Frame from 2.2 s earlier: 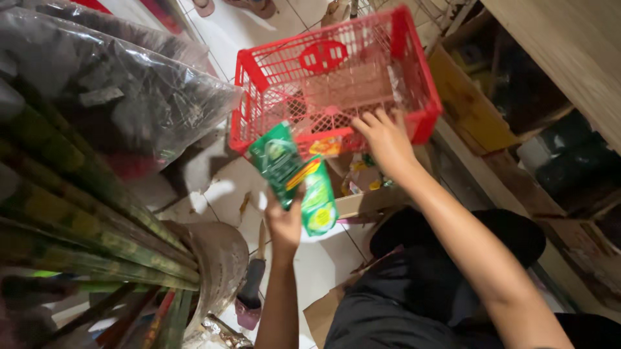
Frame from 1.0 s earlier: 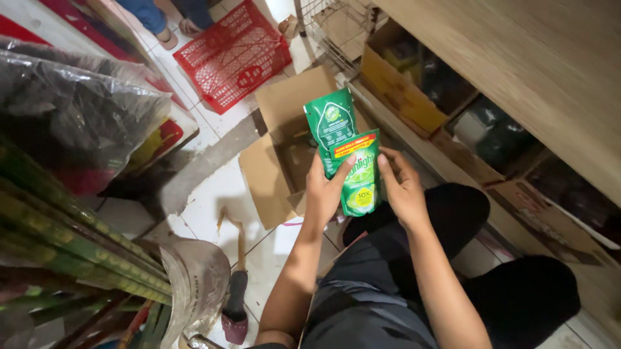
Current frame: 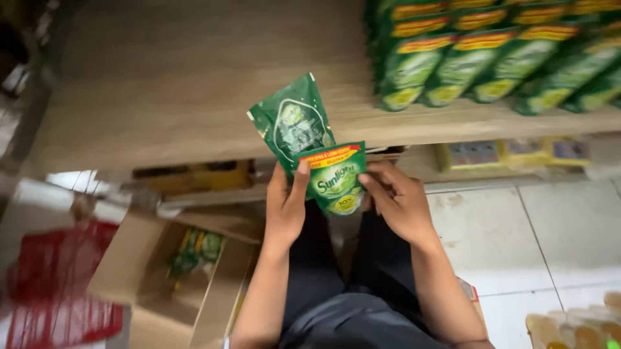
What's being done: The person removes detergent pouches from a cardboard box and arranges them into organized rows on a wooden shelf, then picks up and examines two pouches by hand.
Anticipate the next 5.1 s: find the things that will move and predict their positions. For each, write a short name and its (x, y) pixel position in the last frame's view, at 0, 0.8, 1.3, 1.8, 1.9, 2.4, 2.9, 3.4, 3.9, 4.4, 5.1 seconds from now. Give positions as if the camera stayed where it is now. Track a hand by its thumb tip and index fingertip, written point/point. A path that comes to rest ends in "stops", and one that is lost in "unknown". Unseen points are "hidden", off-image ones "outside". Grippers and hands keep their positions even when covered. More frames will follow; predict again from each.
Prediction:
green Sunlight detergent pouch: (335, 178) (525, 121) (511, 140) (539, 107) (537, 85) (542, 78) (538, 72) stops
green Sunlight detergent pouch: (293, 126) (372, 146) (424, 138) (411, 143) (416, 142) (416, 146) (416, 141) (460, 102) (460, 97) (495, 121) (482, 138)
left hand: (304, 165)/(307, 151) (362, 162)/(376, 160) (414, 154)/(425, 155) (401, 159)/(412, 155) (405, 159)/(416, 156) (405, 161)/(418, 162) (406, 158)/(418, 157) (439, 129)/(434, 105) (432, 137)/(436, 112) (422, 165)/(422, 157) (403, 153)/(410, 152)
right hand: (364, 181)/(363, 173) (516, 134)/(557, 119) (458, 144)/(502, 122) (474, 118)/(584, 103) (474, 117)/(581, 98) (490, 117)/(550, 90) (474, 144)/(492, 128) (476, 115)/(472, 116) (452, 123)/(477, 110) (467, 169)/(482, 148) (438, 191)/(450, 164)

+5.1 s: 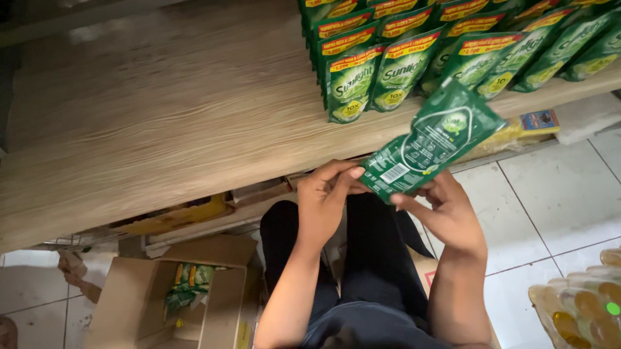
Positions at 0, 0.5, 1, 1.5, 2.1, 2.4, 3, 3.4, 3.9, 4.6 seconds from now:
green Sunlight detergent pouch: (432, 142) (358, 170) (294, 216) (310, 232) (345, 175) (390, 144) (422, 84) (424, 76) hidden hidden
open cardboard box: (184, 299) (184, 299) (184, 299) (184, 299) (184, 299) (184, 299) (184, 299) (184, 299) (184, 299) (157, 340)
left hand: (357, 169)/(364, 165) (328, 201)/(321, 181) (282, 241)/(279, 227) (286, 258)/(287, 238) (300, 210)/(311, 199) (357, 174)/(353, 162) (393, 117)/(389, 111) (391, 111)/(387, 103) (327, 203)/(322, 193) (249, 333)/(222, 334)
right hand: (399, 199)/(407, 169) (353, 202)/(354, 192) (297, 251)/(290, 217) (312, 257)/(290, 211) (355, 178)/(360, 173) (398, 148)/(410, 136) (412, 122)/(447, 92) (409, 128)/(426, 101) (385, 146)/(392, 134) (249, 301)/(234, 283)

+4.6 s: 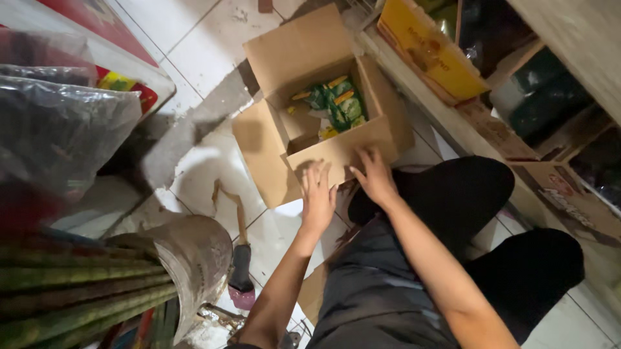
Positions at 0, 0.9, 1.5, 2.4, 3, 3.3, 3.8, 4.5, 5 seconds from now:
open cardboard box: (320, 111) (302, 122) (297, 123) (299, 138) stops
green Sunlight detergent pouch: hidden (323, 137) (323, 137) (323, 137) (331, 142) (387, 132) (529, 179) (437, 229) (497, 227)
left hand: (335, 185)/(325, 161) (290, 203)/(301, 181) (321, 197)/(327, 179) (329, 153)/(323, 154) (330, 157)/(329, 156) (360, 162)/(357, 161) (440, 188)/(436, 186) (413, 215)/(428, 196) (460, 213)/(468, 224)
right hand: (353, 167)/(363, 143) (339, 179)/(337, 158) (345, 174)/(334, 159) (353, 185)/(336, 166) (356, 179)/(353, 164) (416, 161)/(409, 151) (491, 205)/(479, 214) (449, 248)/(451, 252) (491, 240)/(477, 228)

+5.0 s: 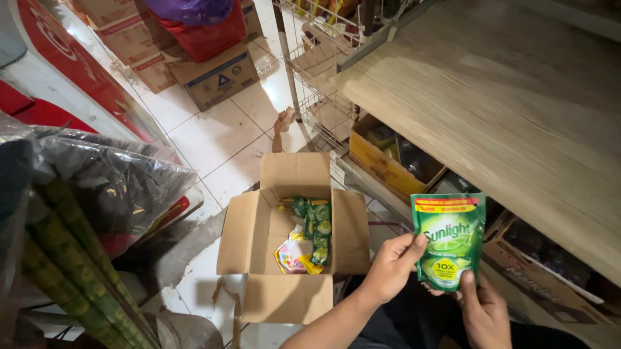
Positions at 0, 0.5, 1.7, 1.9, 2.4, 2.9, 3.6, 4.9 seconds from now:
green Sunlight detergent pouch: (447, 240) (441, 225) outside outside outside outside stops
left hand: (421, 238)/(432, 251) (412, 226)/(423, 220) (569, 174)/(565, 168) (578, 191)/(571, 189) outside (602, 232)/outside (310, 300)/(300, 289) (328, 236)/(308, 234)
right hand: (464, 274)/(452, 269) (445, 283)/(450, 268) (615, 283)/(614, 266) outside outside (611, 262)/outside (333, 271)/(330, 256) (334, 273)/(337, 275)

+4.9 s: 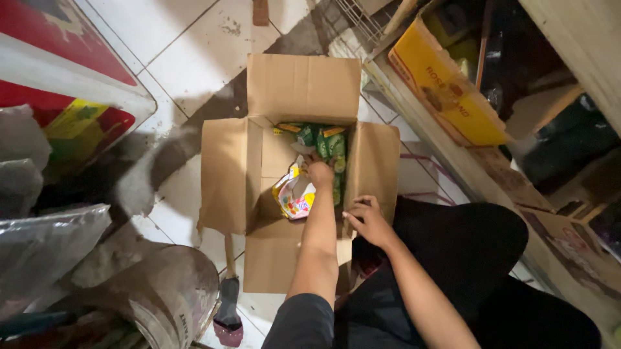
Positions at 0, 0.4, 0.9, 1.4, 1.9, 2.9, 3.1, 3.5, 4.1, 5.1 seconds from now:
green Sunlight detergent pouch: hidden (324, 168) (400, 211) (545, 252) outside outside outside outside outside outside
green Sunlight detergent pouch: hidden (311, 166) (376, 204) (519, 249) outside outside outside outside outside outside
green Sunlight detergent pouch: hidden hidden (354, 182) (473, 205) outside outside outside outside outside outside
left hand: (335, 152)/(310, 145) (321, 171)/(313, 166) (383, 216)/(371, 194) (487, 233)/(472, 188) outside outside outside outside outside outside
right hand: (344, 215)/(346, 216) (342, 210)/(344, 210) (387, 203)/(387, 184) (535, 232)/(522, 210) outside outside outside outside outside outside

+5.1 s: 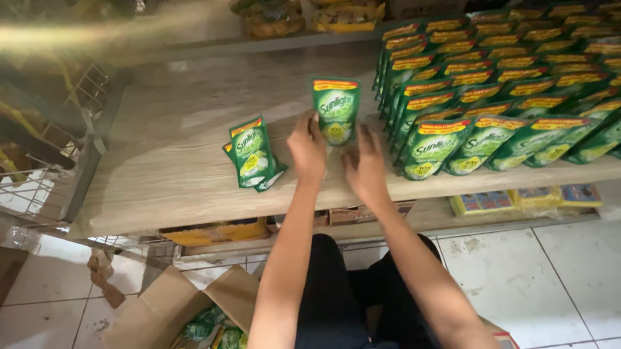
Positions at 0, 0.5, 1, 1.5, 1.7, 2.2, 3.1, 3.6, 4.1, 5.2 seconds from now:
green Sunlight detergent pouch: (336, 111) (347, 82) (349, 76) (354, 76) (353, 78) (358, 98) (369, 101) stops
green Sunlight detergent pouch: (251, 151) (251, 151) (251, 151) (251, 151) (251, 151) (251, 151) (251, 151) (249, 149) (244, 181) (324, 203)
left hand: (315, 118)/(316, 110) (326, 105)/(326, 92) (329, 101)/(330, 90) (330, 98)/(332, 88) (329, 100)/(333, 90) (333, 117)/(336, 109) (269, 173)/(262, 158) (252, 168)/(234, 170) (251, 193)/(244, 192) (306, 237)/(296, 219)
right hand: (347, 152)/(358, 122) (345, 132)/(348, 103) (350, 131)/(352, 99) (351, 126)/(352, 99) (349, 126)/(349, 104) (343, 156)/(350, 128) (345, 156)/(353, 132) (341, 158)/(346, 135) (326, 201)/(323, 184) (354, 232)/(348, 214)

